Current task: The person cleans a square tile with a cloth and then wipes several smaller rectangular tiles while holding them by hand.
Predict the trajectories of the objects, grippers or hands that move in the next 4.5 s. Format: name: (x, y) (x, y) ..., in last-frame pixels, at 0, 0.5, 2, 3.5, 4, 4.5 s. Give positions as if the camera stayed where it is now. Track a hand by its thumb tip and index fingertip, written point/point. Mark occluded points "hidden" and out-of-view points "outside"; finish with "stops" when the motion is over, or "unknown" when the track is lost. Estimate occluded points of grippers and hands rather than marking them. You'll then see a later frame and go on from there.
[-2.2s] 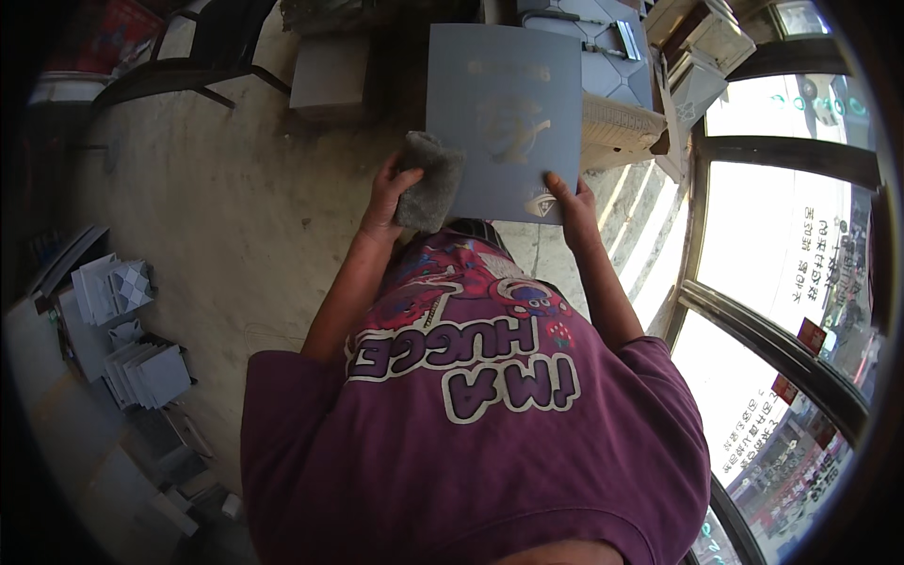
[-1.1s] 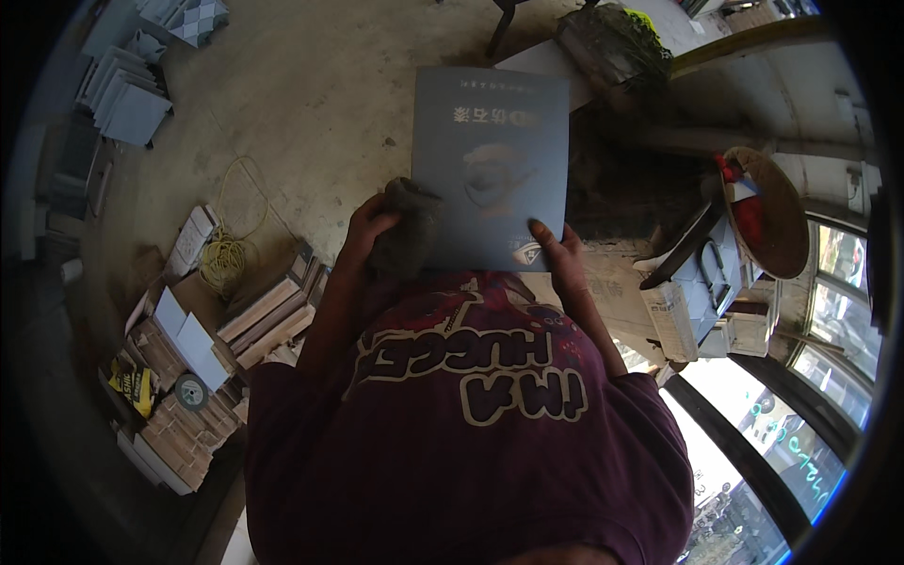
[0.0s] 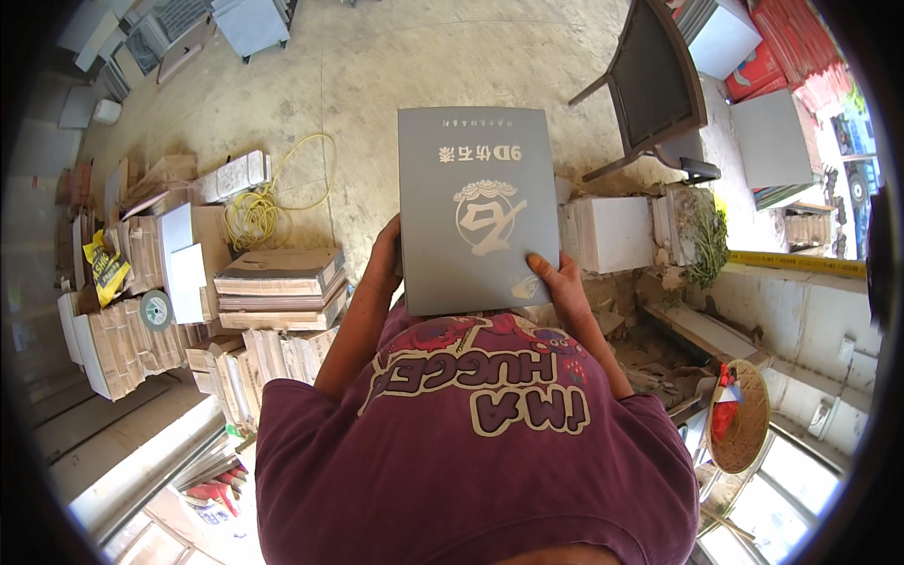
grey sample book with gold lettering: (477, 210) (466, 127) (391, 11) outside outside outside
left hand: (403, 215)/(423, 211) (400, 133)/(412, 137) (340, 33)/(353, 37) outside outside outside
right hand: (534, 257)/(529, 250) (523, 169)/(521, 173) (439, 13)/(445, 26) outside outside outside

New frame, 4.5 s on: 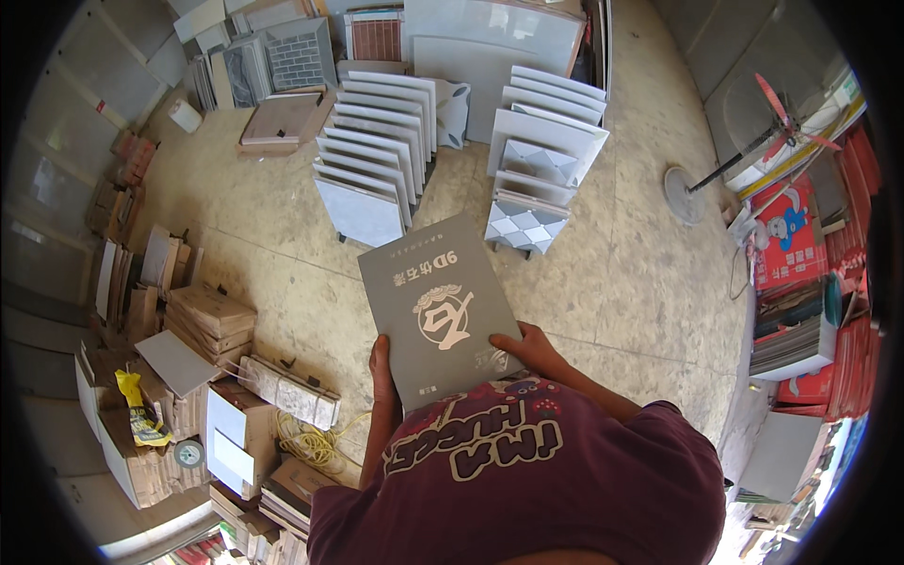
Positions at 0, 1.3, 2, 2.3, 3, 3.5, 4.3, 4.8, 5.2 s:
grey sample book with gold lettering: (439, 308) (315, 242) (281, 220) (248, 215) (226, 190) (224, 160) (224, 129) (246, 99) (262, 76)
left hand: (380, 337)/(401, 333) (271, 270)/(291, 270) (242, 245)/(263, 243) (217, 236)/(234, 236) (199, 208)/(216, 207) (198, 173)/(213, 174) (204, 136)/(215, 140) (225, 101)/(235, 105) (245, 76)/(254, 81)
right hand: (495, 339)/(495, 330) (346, 263)/(360, 264) (302, 235)/(319, 239) (260, 230)/(278, 233) (233, 200)/(250, 205) (227, 172)/(243, 176) (218, 139)/(231, 147) (239, 110)/(252, 119) (251, 85)/(261, 96)

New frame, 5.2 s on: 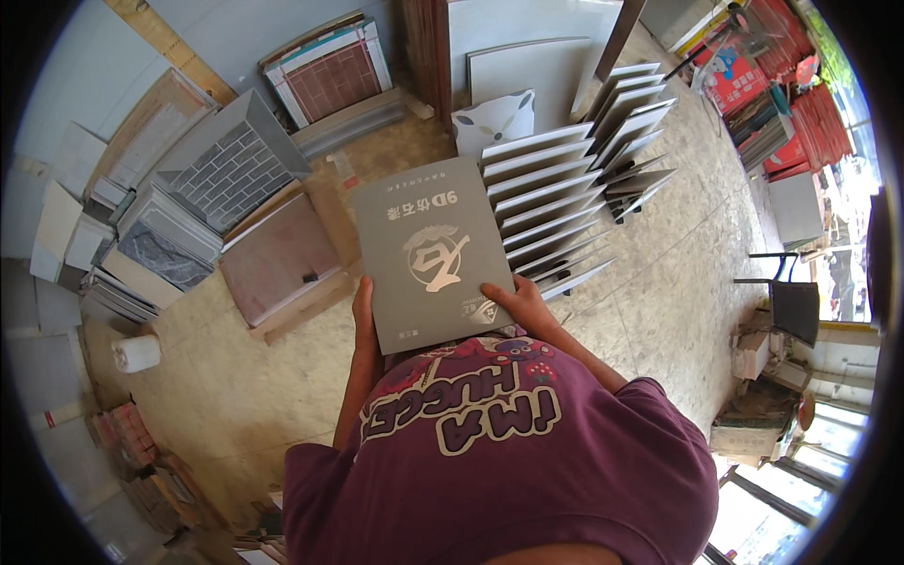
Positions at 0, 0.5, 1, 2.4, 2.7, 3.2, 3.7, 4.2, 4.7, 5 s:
grey sample book with gold lettering: (431, 253) (404, 206) (436, 133) (491, 112) (515, 139) (539, 188) (546, 219) (558, 242) (565, 239) (557, 237)
grey-brown cleaning cloth: hidden hidden hidden hidden hidden (435, 147) (427, 153) (415, 164) (410, 172) (408, 176)
left hand: (365, 276)/(388, 269) (340, 228)/(368, 229) (364, 158)/(383, 163) (441, 93)/(442, 111) (444, 113)/(439, 126) (451, 126)/(445, 139) (445, 134)/(438, 146) (434, 145)/(426, 156) (426, 156)/(420, 167) (425, 160)/(419, 171)
right hand: (487, 289)/(489, 285) (451, 256)/(459, 256) (468, 190)/(471, 196) (474, 169)/(471, 183) (491, 200)/(485, 209) (513, 239)/(506, 243) (522, 258)/(513, 266) (535, 274)/(525, 279) (540, 261)/(535, 263) (526, 254)/(522, 256)

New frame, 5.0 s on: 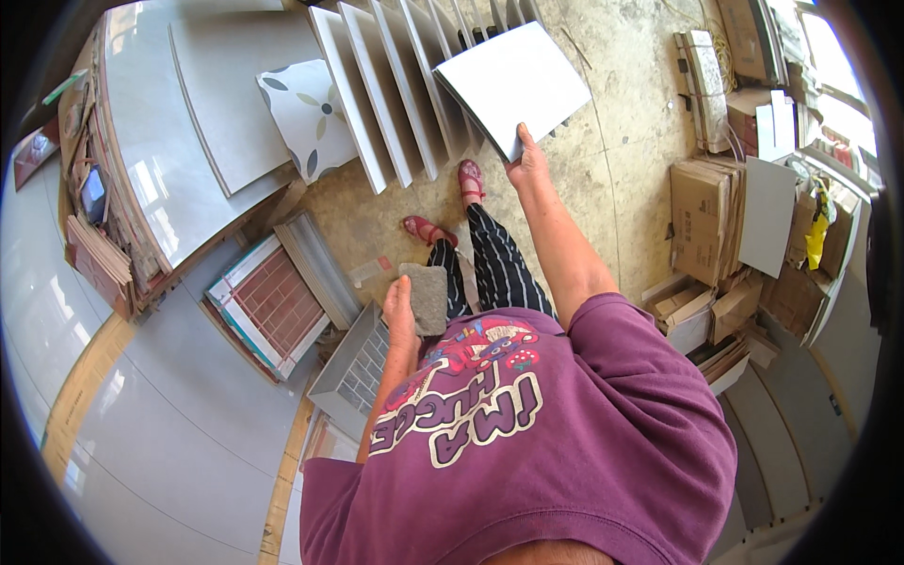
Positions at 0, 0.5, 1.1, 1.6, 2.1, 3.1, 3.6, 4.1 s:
grey-brown cleaning cloth: (425, 298) (430, 298) (433, 294) (433, 294) (431, 283) (320, 272) (274, 303) (252, 291)
left hand: (402, 278)/(414, 277) (408, 279)/(420, 279) (411, 274)/(424, 274) (411, 273)/(423, 273) (403, 267)/(413, 263) (318, 270)/(315, 259) (266, 298)/(261, 287) (235, 287)/(238, 279)
right hand: (521, 124)/(518, 123) (515, 128)/(505, 131) (511, 133)/(499, 145) (508, 139)/(503, 151) (496, 215)/(505, 223) (330, 285)/(336, 259) (278, 307)/(282, 297) (256, 282)/(259, 276)

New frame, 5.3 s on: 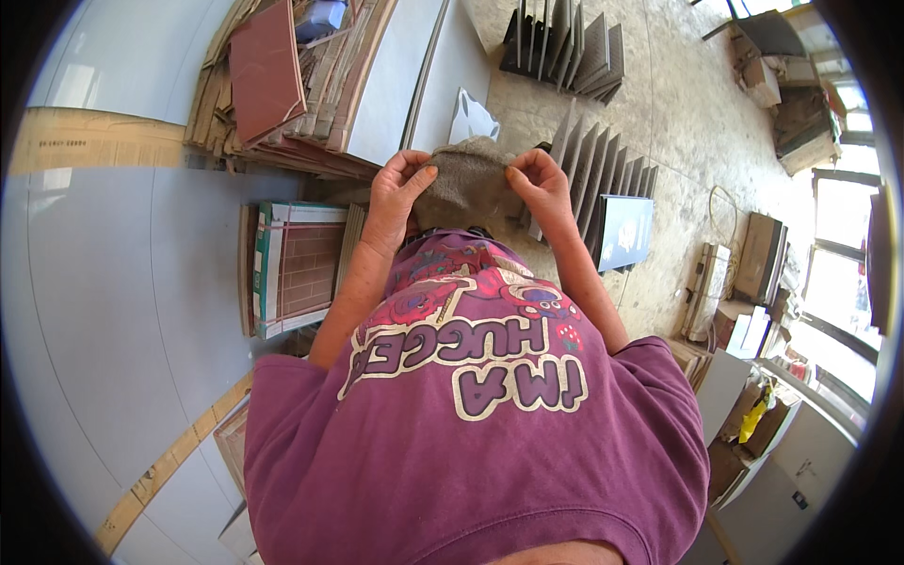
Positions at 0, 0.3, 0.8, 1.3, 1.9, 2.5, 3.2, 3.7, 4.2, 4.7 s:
grey-brown cleaning cloth: (468, 185) (448, 166) (426, 173) (411, 162) (394, 147) (351, 108) (354, 101) stops
left hand: (433, 169)/(431, 157) (434, 158)/(433, 146) (399, 151)/(401, 136) (359, 145)/(362, 135) (348, 171)/(341, 161) (329, 177)/(323, 171) (280, 139)/(285, 138) (278, 127)/(289, 130) stops
right hand: (508, 172)/(513, 168) (473, 174)/(473, 143) (456, 175)/(459, 163) (471, 171)/(470, 153) (442, 118)/(443, 106) (357, 141)/(344, 118) (354, 159)/(348, 135) (318, 115)/(316, 96) (315, 118)/(312, 99) (312, 105)/(309, 100)

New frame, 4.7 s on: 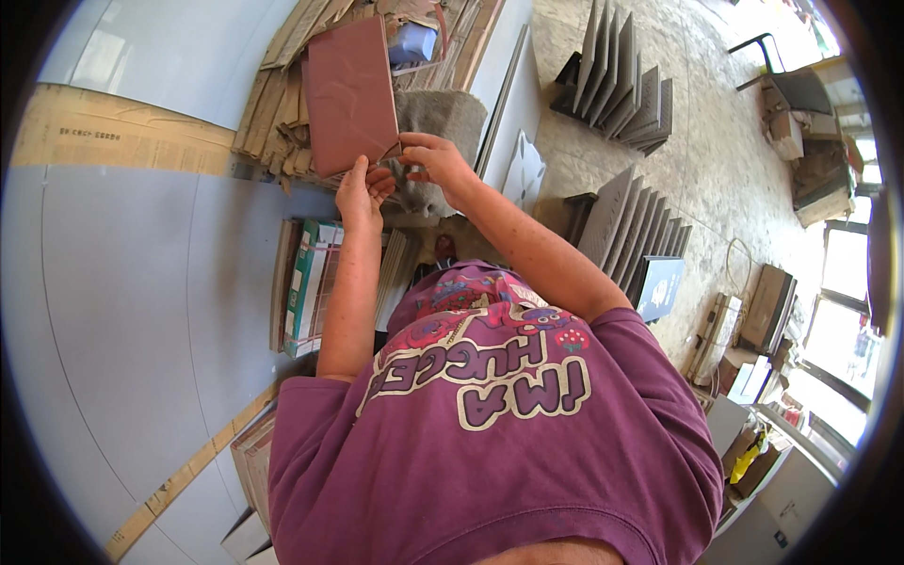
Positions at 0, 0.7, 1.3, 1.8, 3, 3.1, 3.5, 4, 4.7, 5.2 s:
red rectangular tile with broken corner: (352, 95) (364, 98) (364, 125) (306, 72) (302, 18) (301, 21) (303, 25) (300, 23) (283, 34) (283, 34)
left hand: (362, 158)/(370, 166) (376, 167)/(388, 165) (353, 193)/(349, 178) (279, 146)/(275, 127) (267, 46)/(268, 47) (263, 51)/(266, 54) (269, 52)/(265, 65) (264, 69)/(251, 73) (337, 164)/(320, 149) (335, 164)/(319, 153)
right hand: (407, 148)/(399, 139) (413, 137)/(412, 139) (436, 140)/(432, 137) (431, 173)/(428, 142) (467, 202)/(470, 182) (467, 205)/(470, 186) (467, 208)/(469, 193) (463, 210)/(465, 196) (407, 163)/(405, 148) (404, 158)/(406, 155)

